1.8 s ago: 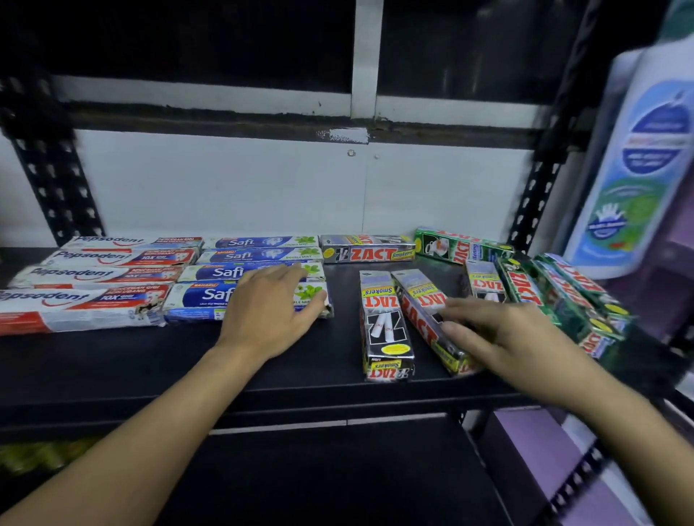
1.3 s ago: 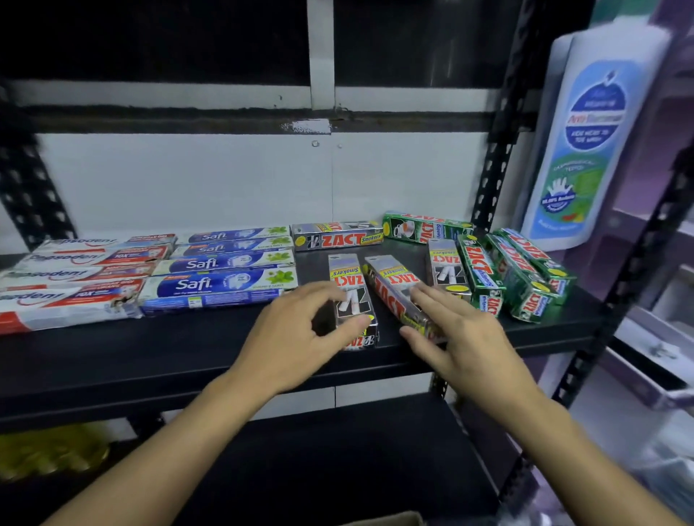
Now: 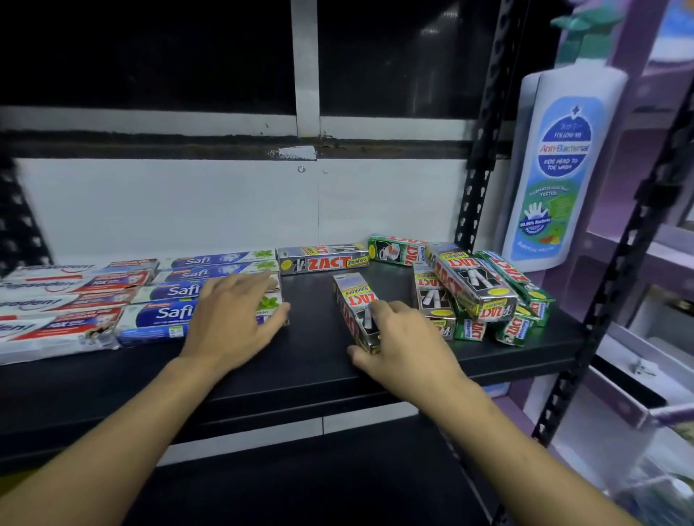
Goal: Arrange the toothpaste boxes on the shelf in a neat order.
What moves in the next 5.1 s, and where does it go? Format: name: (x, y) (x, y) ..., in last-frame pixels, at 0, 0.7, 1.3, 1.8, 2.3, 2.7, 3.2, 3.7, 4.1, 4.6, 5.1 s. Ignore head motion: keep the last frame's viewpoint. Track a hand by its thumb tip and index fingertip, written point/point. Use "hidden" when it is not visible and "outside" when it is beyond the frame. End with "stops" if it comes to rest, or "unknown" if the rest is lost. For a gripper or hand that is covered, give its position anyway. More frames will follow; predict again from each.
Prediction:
black and silver Zact Smokers toothpaste box: (359, 309) (337, 277) (336, 277) (333, 274) (329, 273) (329, 270) stops
left hand: (288, 303)/(275, 286) (282, 298)/(265, 294) (280, 299)/(265, 294) (282, 297)/(269, 289) (275, 248)/(273, 242) (298, 269)/(288, 257) (295, 264)/(288, 251) (295, 266)/(285, 247) (293, 264)/(285, 245) (294, 262)/(287, 246) (391, 328)/(384, 299)
right hand: (347, 346)/(371, 313) (369, 293)/(350, 259) (353, 278)/(331, 263) (349, 279)/(340, 256) (337, 277)/(356, 255) (333, 276)/(369, 250) (338, 271)/(367, 247) (346, 270)/(372, 248) (346, 270)/(372, 249) (358, 268)/(359, 241) (460, 308)/(488, 283)

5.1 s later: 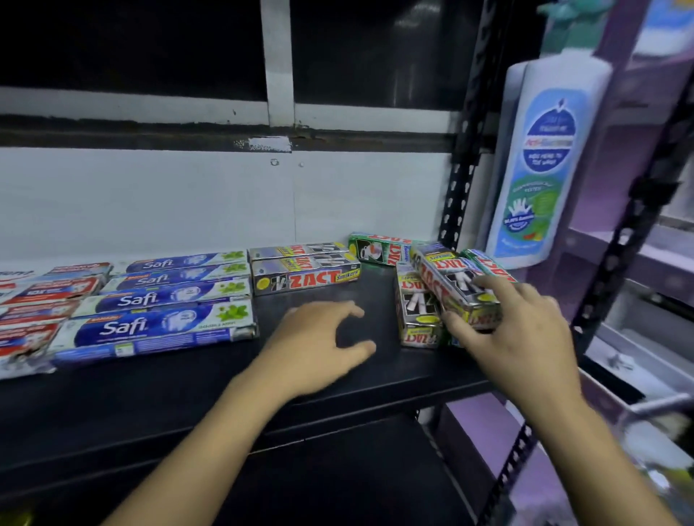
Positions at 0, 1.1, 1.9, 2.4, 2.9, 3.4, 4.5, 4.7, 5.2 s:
black and silver Zact Smokers toothpaste box: (455, 284) (344, 322) (324, 313) (319, 290) (316, 289) stops
left hand: (374, 340)/(366, 306) (284, 359)/(294, 323) (240, 320)/(226, 292) (239, 337)/(237, 294) (238, 323)/(234, 297) (241, 320)/(232, 296) (243, 326)/(233, 298) stops
right hand: (448, 316)/(478, 287) (389, 339)/(373, 292) (334, 331)/(323, 299) (332, 304)/(308, 274) (323, 298)/(324, 267) (323, 296)/(323, 265) (323, 296)/(339, 269) (323, 296)/(340, 269) (348, 316)/(345, 292)

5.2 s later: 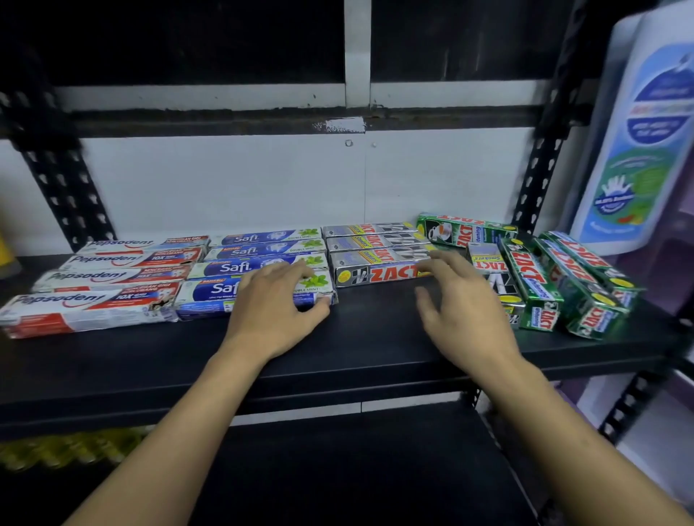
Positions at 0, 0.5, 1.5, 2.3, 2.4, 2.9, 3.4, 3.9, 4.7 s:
black and silver Zact Smokers toothpaste box: (494, 278) (493, 299) (448, 316) (414, 300) (410, 295) (395, 284) stops
left hand: (328, 294)/(314, 272) (330, 299)/(313, 277) (329, 299)/(313, 274) (327, 297)/(313, 275) (326, 297)/(313, 275) (316, 294)/(313, 272) (319, 291)/(320, 270) (322, 291)/(316, 270) (297, 267)/(288, 257)
right hand: (424, 290)/(421, 268) (485, 340)/(495, 311) (479, 336)/(482, 292) (442, 308)/(438, 287) (437, 301)/(434, 281) (414, 290)/(409, 270) (414, 286)/(410, 271) (418, 289)/(407, 255) (408, 285)/(404, 249)

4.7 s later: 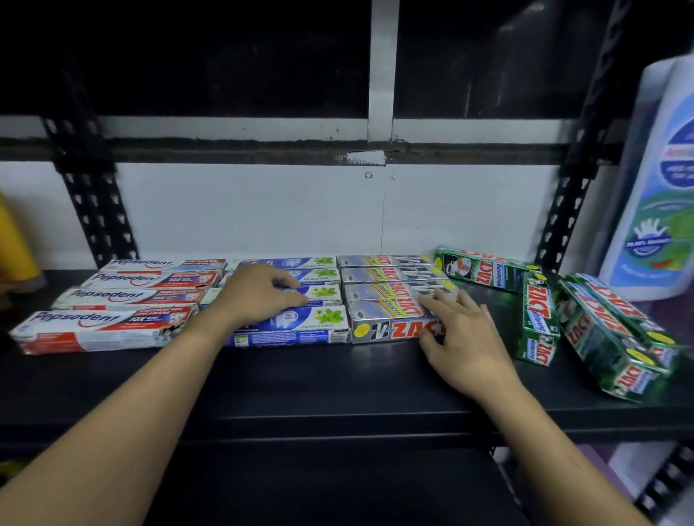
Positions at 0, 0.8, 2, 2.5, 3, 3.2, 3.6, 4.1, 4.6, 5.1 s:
black and silver Zact Smokers toothpaste box: (407, 319) (407, 318) (405, 318) (422, 316) stops
green Zact Whitening toothpaste box: (538, 316) (538, 316) (538, 316) (544, 314) (551, 312) (553, 331) (556, 341) (558, 338) (546, 346) (546, 346)
left hand: (309, 297)/(301, 286) (310, 298)/(303, 288) (310, 276)/(308, 272) (429, 308)/(421, 289) (428, 318)/(437, 291) (432, 319)/(436, 292) (449, 320)/(443, 292) (447, 320)/(443, 296) (449, 329)/(435, 299) (450, 326)/(429, 293)
right hand: (422, 324)/(420, 286) (422, 324)/(419, 290) (417, 323)/(426, 290) (501, 320)/(493, 294) (540, 349)/(539, 340) (572, 360)/(567, 334) (579, 383)/(577, 345) (566, 376)/(572, 340) (521, 306)/(519, 283) (481, 271)/(482, 251)

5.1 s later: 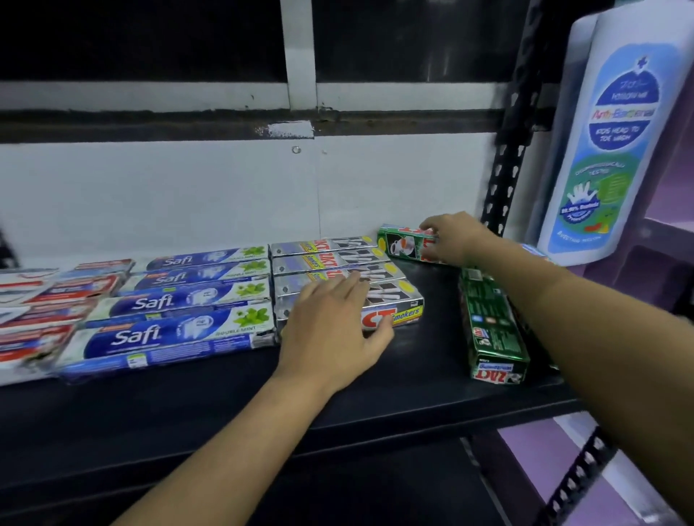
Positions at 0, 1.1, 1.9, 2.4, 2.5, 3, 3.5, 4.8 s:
green Zact Whitening toothpaste box: (425, 245) (449, 224) (421, 246) (418, 244) stops
green Zact Whitening toothpaste box: (490, 323) (490, 323) (490, 323) (490, 323) (490, 323) (490, 323) (489, 322) (499, 341)
left hand: (387, 315)/(366, 279) (374, 312)/(364, 296) (377, 309)/(366, 293) (376, 309)/(367, 293) (375, 309)/(367, 293) (373, 309)/(363, 294) (374, 311)/(364, 287) (373, 313)/(364, 288)
right hand: (423, 249)/(424, 227) (454, 212)/(489, 207) (404, 247)/(409, 231) (401, 243)/(403, 228) (401, 243)/(404, 227) (457, 252)/(452, 227) (473, 381)/(481, 325) (558, 377)/(531, 352)

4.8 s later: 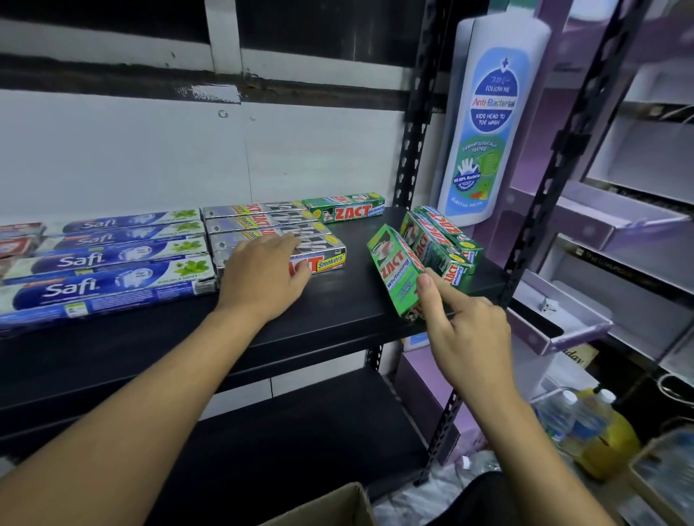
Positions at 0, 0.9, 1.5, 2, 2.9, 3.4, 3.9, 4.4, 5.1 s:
green Zact Whitening toothpaste box: (399, 269) (380, 244) (364, 216) (363, 213) (359, 212) stops
right hand: (430, 280)/(420, 273) (373, 263)/(389, 264) (340, 224)/(357, 231) (354, 225)/(343, 209) (335, 220)/(338, 206) (333, 220)/(339, 210) (341, 199)/(338, 195) (338, 203)/(337, 202) (324, 206)/(322, 216)

